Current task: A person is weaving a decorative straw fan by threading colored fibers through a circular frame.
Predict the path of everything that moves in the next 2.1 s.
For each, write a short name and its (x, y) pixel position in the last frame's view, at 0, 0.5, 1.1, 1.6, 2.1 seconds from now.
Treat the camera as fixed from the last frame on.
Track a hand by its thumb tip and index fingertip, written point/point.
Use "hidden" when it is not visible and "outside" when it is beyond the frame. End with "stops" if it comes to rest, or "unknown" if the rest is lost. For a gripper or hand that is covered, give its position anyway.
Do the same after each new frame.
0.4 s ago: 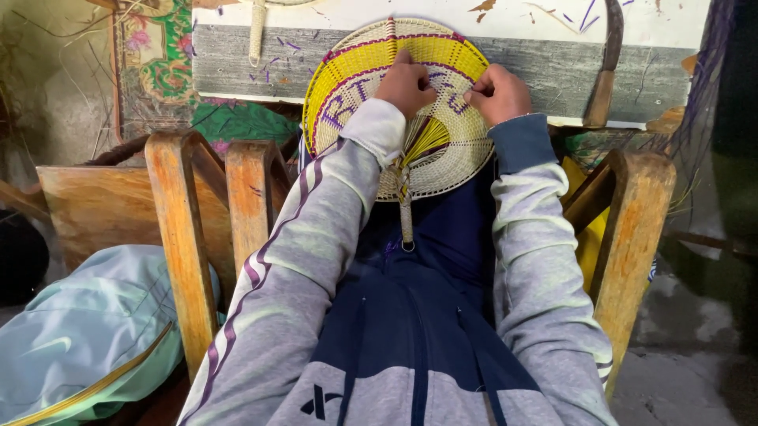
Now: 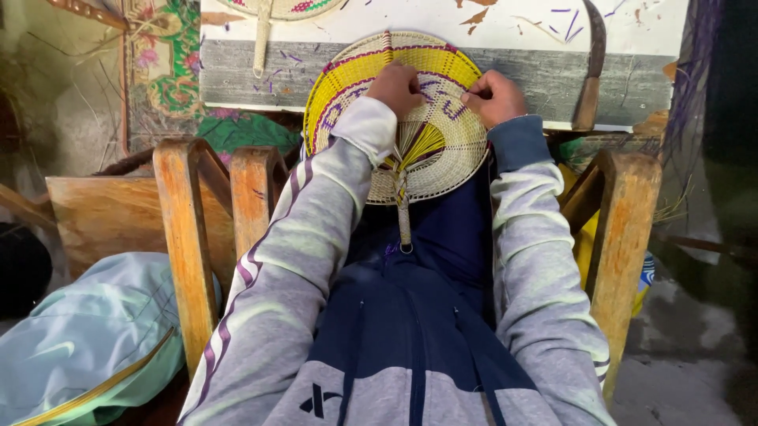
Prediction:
thin purple fiber strand: (467, 93) (446, 97) (439, 99) (453, 100) (468, 105)
left hand: (423, 100)/(415, 94) (423, 98)/(415, 91) (439, 91)/(421, 77) (451, 102)/(451, 104) (439, 94)/(433, 100)
right hand: (461, 95)/(474, 95) (439, 101)/(452, 97) (439, 102)/(447, 104) (454, 99)/(467, 102) (468, 100)/(479, 107)

